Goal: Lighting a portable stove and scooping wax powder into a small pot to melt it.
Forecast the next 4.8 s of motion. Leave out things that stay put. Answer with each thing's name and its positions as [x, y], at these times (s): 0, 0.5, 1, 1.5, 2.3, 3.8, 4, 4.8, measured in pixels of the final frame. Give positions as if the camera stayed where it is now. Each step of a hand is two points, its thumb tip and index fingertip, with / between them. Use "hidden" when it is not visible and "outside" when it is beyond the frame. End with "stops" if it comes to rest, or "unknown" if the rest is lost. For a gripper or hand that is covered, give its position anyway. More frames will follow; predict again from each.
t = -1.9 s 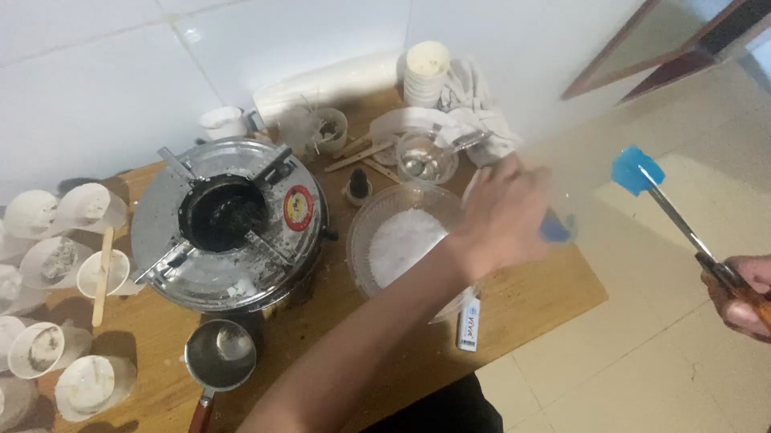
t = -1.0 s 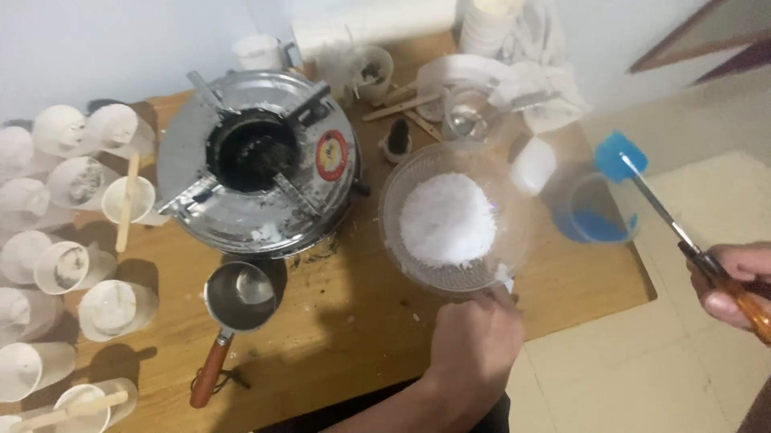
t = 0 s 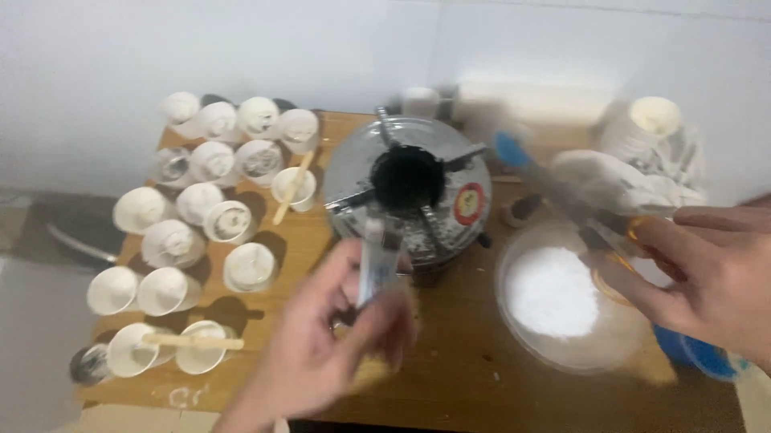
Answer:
white lighter: [378, 262] [337, 134] [342, 123] [336, 131] [360, 141] [239, 166] [179, 261] [346, 262]
orange-handled scissors: [596, 229] [515, 209] [499, 215] [515, 218] [488, 211] [588, 193] [709, 295] [576, 188]
blue fuel gel piece: [511, 149] [440, 136] [427, 152] [432, 163] [420, 170] [405, 207] stops
left hand: [395, 299]/[410, 279] [310, 122]/[329, 180] [329, 94]/[317, 160] [361, 96]/[324, 163] [384, 127]/[343, 177] [201, 149]/[215, 230] [135, 271]/[200, 259] [332, 275]/[324, 207]
right hand: [591, 261]/[684, 278] [511, 218]/[564, 231] [493, 234]/[554, 250] [513, 239]/[554, 262] [489, 226]/[499, 257] [585, 225]/[587, 239] [663, 322]/[688, 347] [592, 213]/[602, 197]

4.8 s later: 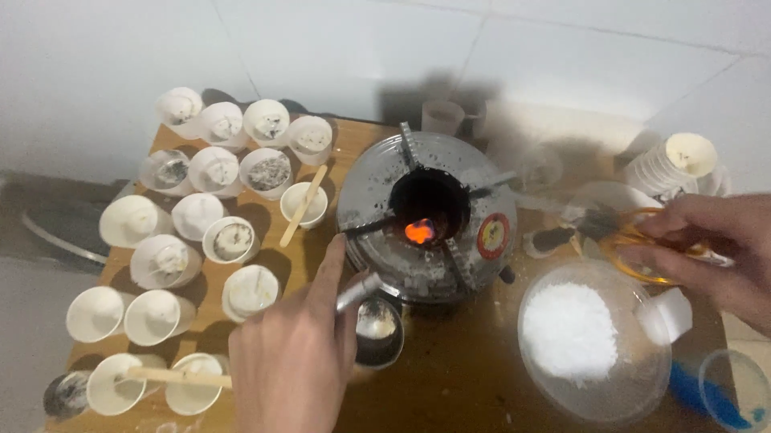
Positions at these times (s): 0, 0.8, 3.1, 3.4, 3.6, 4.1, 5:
white lighter: [357, 292] [377, 269] hidden outside outside [358, 243] [352, 229]
orange-handled scissors: [614, 231] [500, 208] outside outside outside outside outside
left hand: [347, 317]/[342, 242] [375, 280]/[361, 216] unknown
right hand: [632, 260]/[643, 244] [498, 209]/[545, 201] outside outside outside [558, 352]/[573, 326] [523, 297]/[521, 224]

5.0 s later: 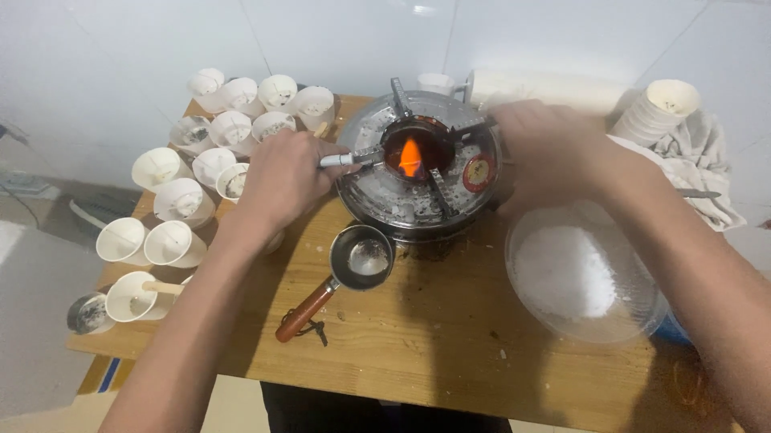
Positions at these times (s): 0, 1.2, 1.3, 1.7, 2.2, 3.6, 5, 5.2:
white lighter: [346, 159] [337, 154] [318, 139] [415, 315] [472, 325] [458, 271] stops
small metal pot with wooden handle: [363, 256] [363, 256] [363, 256] [363, 256] [364, 254] [424, 272] [473, 310] [475, 309]
long metal spoon: [696, 194] [696, 194] [696, 194] [696, 194] [696, 194] [664, 194] [625, 253] [607, 257]
left hand: [358, 168]/[309, 187] [359, 171]/[351, 158] [358, 158]/[328, 103] [438, 315]/[442, 249] [332, 307]/[305, 307] [380, 334]/[373, 329] [433, 369]/[438, 343] [437, 363]/[438, 340]
right hand: [503, 213]/[498, 147] [506, 202]/[497, 141] [510, 197]/[481, 151] [446, 352]/[460, 359] [480, 349]/[487, 339] [690, 193]/[690, 203] [665, 237]/[658, 243] [644, 244]/[636, 248]

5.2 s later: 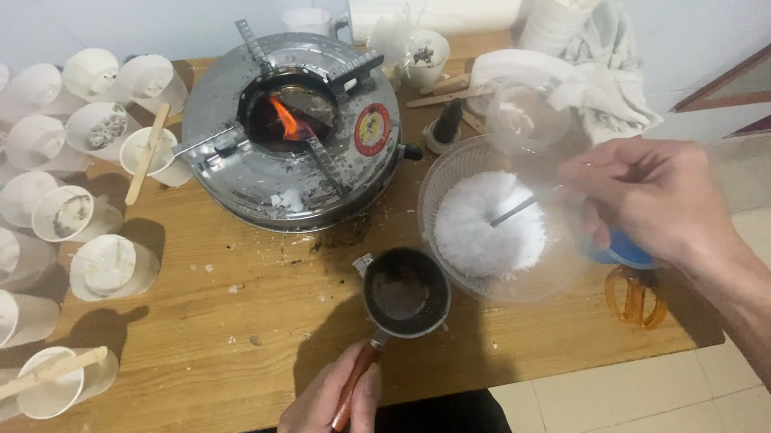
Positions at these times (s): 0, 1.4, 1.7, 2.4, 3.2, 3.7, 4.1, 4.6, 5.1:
small metal pot with wooden handle: [406, 292] [505, 196] [474, 208] [399, 284] [384, 255] [509, 211] [453, 222] [389, 294] [380, 287]
long metal spoon: [532, 201] [602, 206] [619, 180] [540, 198] [539, 212] [628, 196] [626, 178] [566, 230] [518, 234]
left hand: [372, 371]/[370, 342] [463, 271]/[465, 244] [435, 294]/[431, 259] [365, 362]/[371, 337] [350, 347]/[346, 317] [471, 290]/[466, 261] [419, 313]/[409, 277] [352, 374]/[355, 343] [347, 362]/[351, 338]
right hand: [569, 174]/[561, 181] [690, 242]/[627, 215] [766, 244]/[689, 229] [589, 166]/[597, 192] [595, 155]/[588, 179] [663, 187]/[659, 190] [763, 200]/[690, 241] [625, 197]/[639, 217] [553, 197]/[557, 218]

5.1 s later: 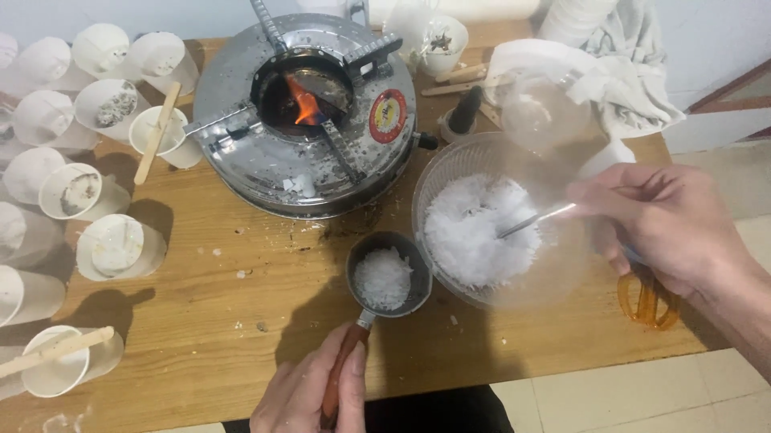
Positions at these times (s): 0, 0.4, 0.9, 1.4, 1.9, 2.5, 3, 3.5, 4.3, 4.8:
small metal pot with wooden handle: [389, 274] [351, 260] [508, 228] [513, 204] [353, 265] [379, 279] [351, 273] [454, 227] [451, 228] [385, 295]
long metal spoon: [545, 216] [549, 208] [609, 166] [588, 233] [578, 186] [524, 213] [526, 207] [609, 164] [620, 178] [572, 210]
left hand: [355, 347]/[358, 324] [325, 352]/[324, 321] [472, 309]/[461, 277] [467, 292]/[456, 256] [319, 356]/[320, 321] [345, 356]/[354, 333] [320, 364]/[316, 329] [418, 319]/[414, 287] [412, 328]/[402, 289] [347, 379]/[352, 344]
right hand: [569, 189]/[572, 210] [588, 175]/[586, 198] [697, 110]/[696, 144] [698, 281]/[660, 269] [639, 159]/[660, 179] [555, 189]/[552, 212] [573, 183]/[569, 197] [692, 123]/[699, 169] [745, 254]/[722, 182] [624, 200]/[634, 216]

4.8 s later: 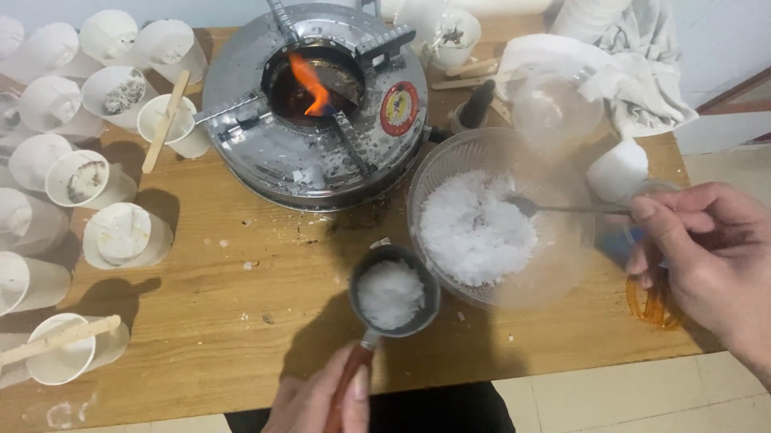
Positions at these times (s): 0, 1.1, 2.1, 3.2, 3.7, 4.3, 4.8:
small metal pot with wooden handle: [394, 291] [390, 247] [451, 218] [371, 260] [482, 226] [466, 224] [383, 275]
long metal spoon: [584, 209] [586, 197] hidden [539, 200] [603, 180] [595, 221] [560, 242]
left hand: [355, 374]/[360, 339] [358, 341]/[359, 315] [417, 313]/[408, 279] [335, 359]/[344, 330] [444, 306]/[434, 275] [425, 313]/[423, 278] [346, 364]/[348, 333]
right hand: [639, 200]/[649, 217] [647, 166]/[650, 189] unknown

